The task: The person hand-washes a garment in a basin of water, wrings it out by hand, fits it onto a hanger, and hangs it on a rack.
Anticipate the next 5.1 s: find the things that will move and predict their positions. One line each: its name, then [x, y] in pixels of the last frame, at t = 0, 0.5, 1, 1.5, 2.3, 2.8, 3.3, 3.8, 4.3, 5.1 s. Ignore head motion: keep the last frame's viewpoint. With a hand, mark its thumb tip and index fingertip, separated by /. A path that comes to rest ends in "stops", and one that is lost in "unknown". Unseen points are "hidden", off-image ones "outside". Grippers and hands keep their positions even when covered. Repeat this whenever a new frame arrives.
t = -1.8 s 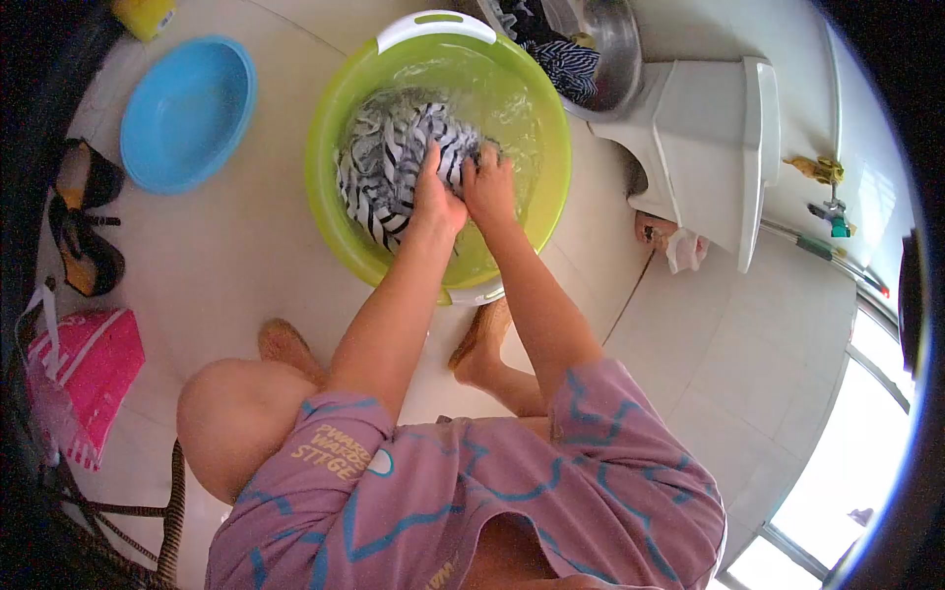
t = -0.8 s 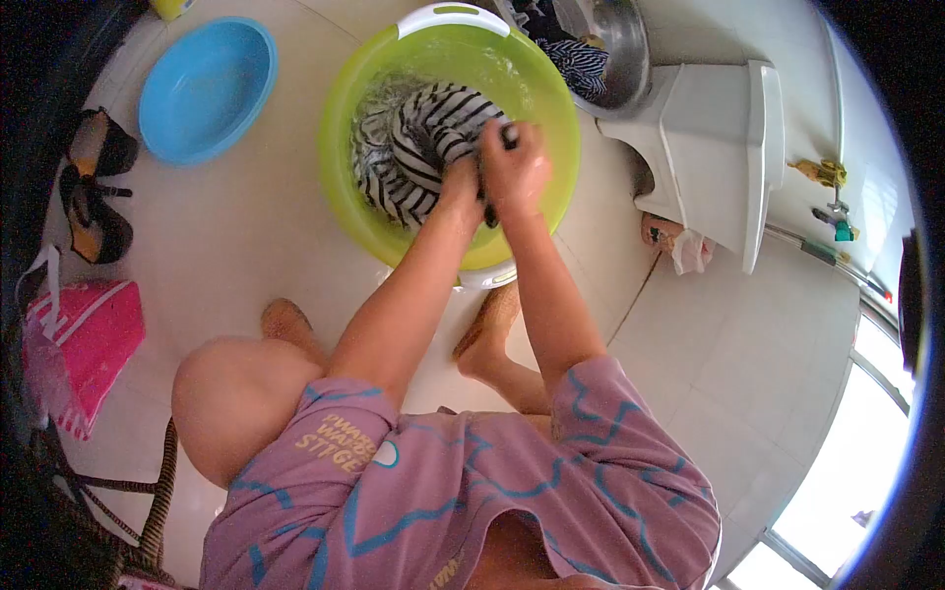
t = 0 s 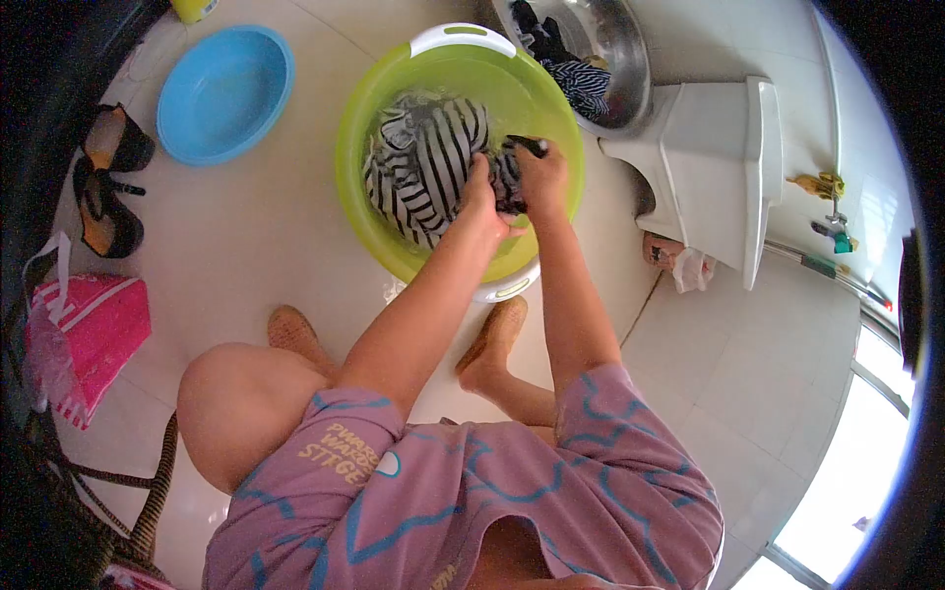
left hand: [479, 153]/[504, 173] [488, 157]/[519, 156] [475, 148]/[491, 160] [461, 158]/[487, 155] [494, 169]/[503, 172] [458, 156]/[475, 153] [463, 139]/[492, 157] [478, 146]/[485, 147] stops
right hand: [518, 147]/[523, 144] [490, 191]/[507, 180] [510, 172]/[529, 148] [469, 178]/[479, 161] [506, 187]/[514, 172] [474, 181]/[469, 150] [459, 218]/[465, 187] [507, 156]/[508, 166] [496, 172]/[503, 171] [528, 172]/[527, 184]

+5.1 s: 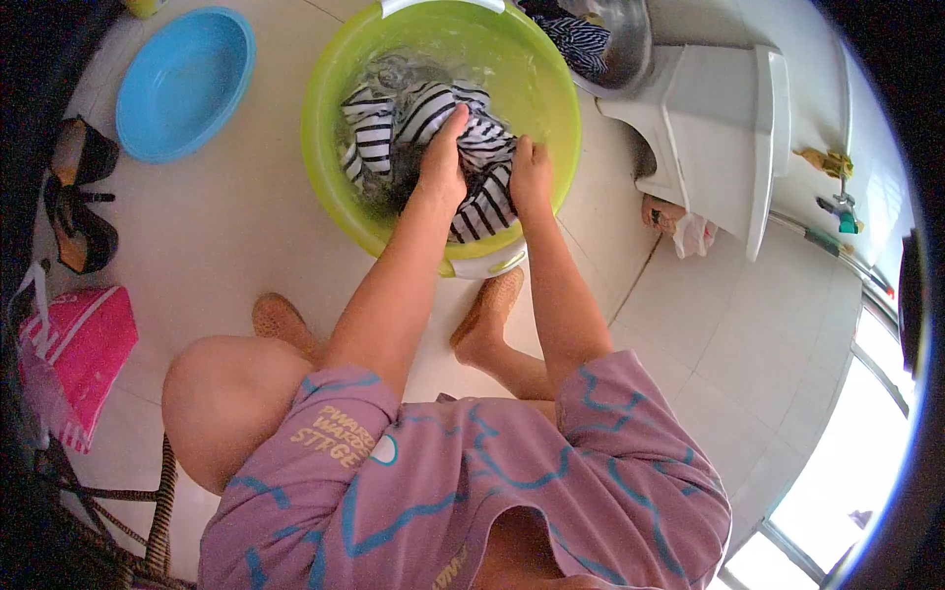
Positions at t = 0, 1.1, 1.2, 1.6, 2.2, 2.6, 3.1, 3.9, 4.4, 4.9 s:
black-and-white striped garment: [428, 140] [420, 132] [426, 138] [432, 142] [434, 141] [435, 146] [433, 129] stops
left hand: [459, 108]/[466, 110] [468, 128]/[475, 131] [474, 130]/[481, 124] [439, 107]/[488, 117] [464, 115]/[491, 123] [427, 103]/[476, 100] [443, 106]/[447, 110] [458, 86]/[480, 104] [436, 97]/[439, 104] [438, 93]/[465, 99]
right hand: [520, 136]/[519, 148] [464, 128]/[474, 141] [512, 128]/[513, 141] [464, 155]/[484, 112] [523, 127]/[514, 102] [422, 236]/[438, 206] [500, 99]/[496, 117] [415, 215]/[441, 173] [498, 102]/[494, 115] [471, 124]/[486, 121]

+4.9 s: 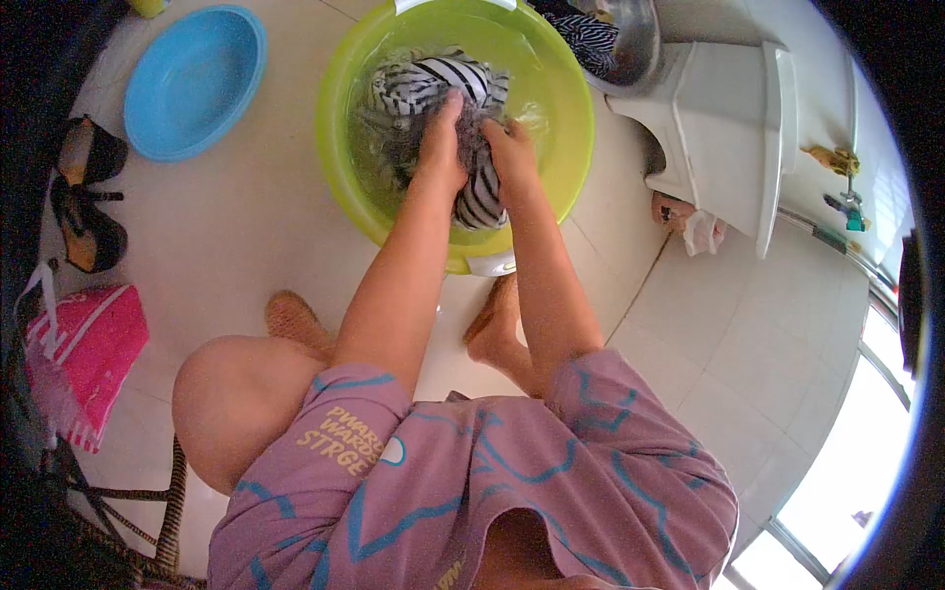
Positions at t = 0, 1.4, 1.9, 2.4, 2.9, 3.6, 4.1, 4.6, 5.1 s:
black-and-white striped garment: [443, 121] [457, 114] [452, 109] [446, 118] [446, 107] [447, 112] [468, 123] [449, 114] [441, 117]
left hand: [453, 90]/[479, 97] [465, 85]/[496, 98] [466, 99]/[478, 104] [459, 90]/[476, 96] [444, 114]/[463, 109] [450, 91]/[473, 97] [431, 87]/[483, 89] [453, 98]/[475, 96] [457, 112]/[461, 110]
right hand: [485, 122]/[499, 118] [476, 173]/[516, 142] [501, 96]/[502, 112] [494, 108]/[500, 115] [440, 122]/[463, 113] [453, 126]/[469, 88] [547, 148]/[528, 109] [461, 149]/[459, 135] [479, 127]/[495, 103]

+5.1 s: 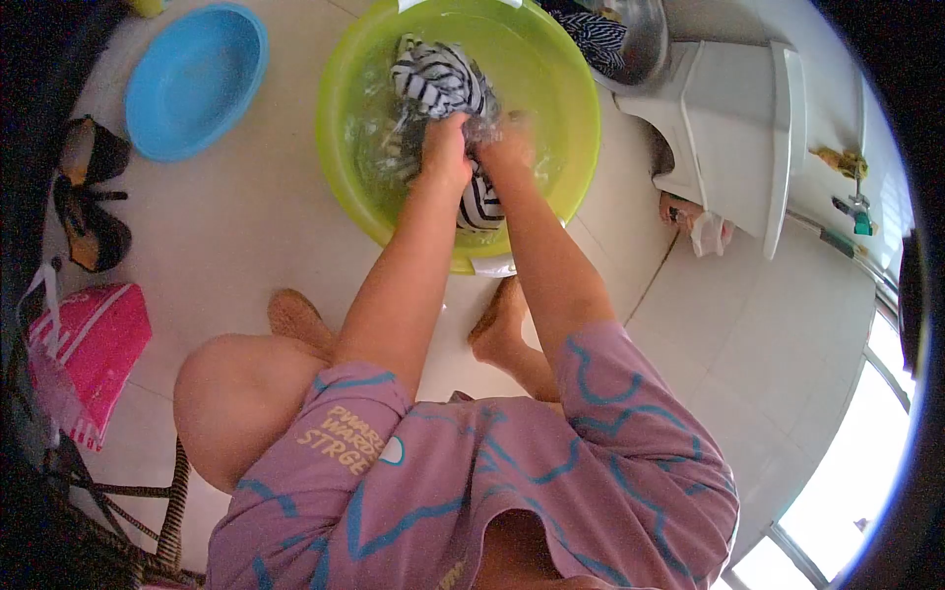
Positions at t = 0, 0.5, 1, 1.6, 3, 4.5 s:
black-and-white striped garment: [446, 115] [458, 111] [460, 104] [470, 107] [461, 143] [469, 139]
left hand: [463, 110]/[466, 108] [484, 118]/[481, 104] [480, 119]/[479, 111] [475, 115]/[497, 111] [441, 78]/[492, 94] [468, 88]/[480, 94]
right hand: [484, 125]/[501, 101] [431, 180]/[445, 162] [490, 129]/[514, 114] [441, 167]/[463, 137] [436, 225]/[453, 202] [504, 93]/[518, 88]

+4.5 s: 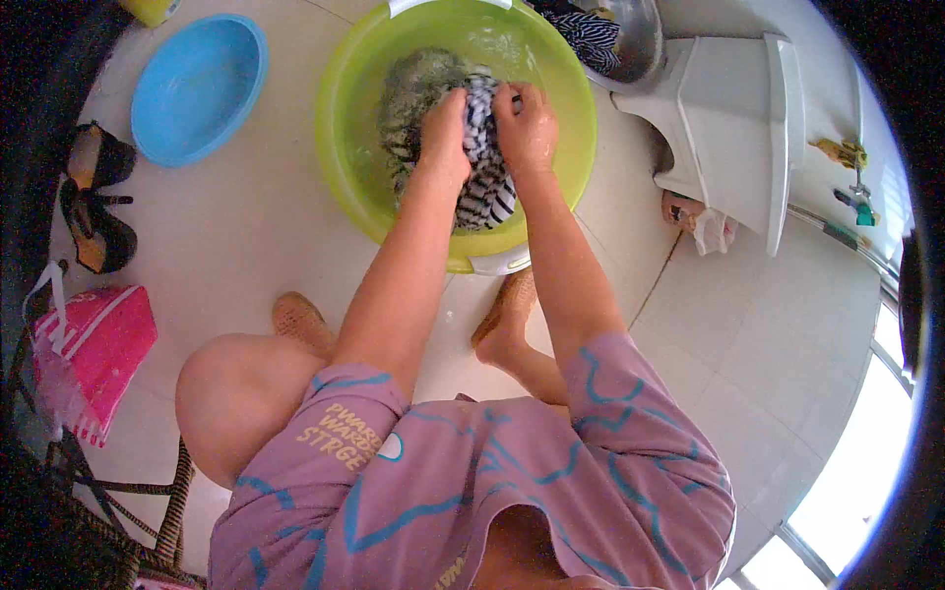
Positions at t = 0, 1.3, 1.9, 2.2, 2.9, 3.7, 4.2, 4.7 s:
black-and-white striped garment: [465, 140] [471, 146] [476, 137] [472, 131] [605, 140] [442, 119] [488, 123] [515, 129]
left hand: [462, 90]/[475, 95] [510, 99]/[501, 87] [461, 136]/[449, 126] [441, 103]/[440, 95] [458, 70]/[468, 65] [437, 158]/[421, 111] [393, 91]/[412, 85] [467, 98]/[482, 94]
right hand: [497, 94]/[511, 88] [525, 109]/[525, 87] [504, 226]/[486, 153] [492, 190]/[478, 160] [820, 216]/[810, 203] [449, 148]/[435, 110] [513, 136]/[499, 116] [509, 164]/[503, 133]

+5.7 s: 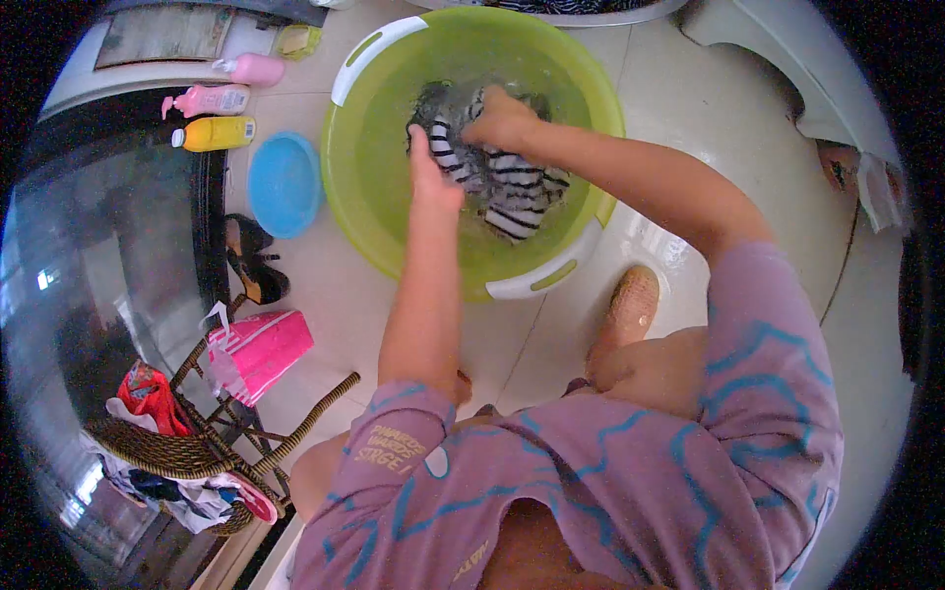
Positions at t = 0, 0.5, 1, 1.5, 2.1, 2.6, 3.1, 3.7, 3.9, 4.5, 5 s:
black-and-white striped garment: [484, 162] [481, 155] [488, 154] [482, 158] [477, 155] [494, 160] [500, 151] [490, 149] [493, 151] [474, 178] [258, 257]
left hand: [414, 125]/[449, 115] [416, 129]/[447, 110] [474, 169]/[448, 141] [444, 124]/[458, 129] [416, 134]/[447, 122] [460, 119]/[440, 99] [434, 115]/[475, 107] [456, 171]/[444, 149] [475, 167]/[476, 142] [418, 156]/[399, 134] [344, 145]/[338, 125]
right hand: [469, 134]/[478, 113] [430, 194]/[414, 167] [513, 160]/[478, 141] [473, 143]/[458, 114] [452, 168]/[458, 138] [510, 149]/[493, 134] [435, 248]/[425, 233] [512, 118]/[490, 76] [498, 161]/[461, 115] [472, 89]/[401, 69] unknown

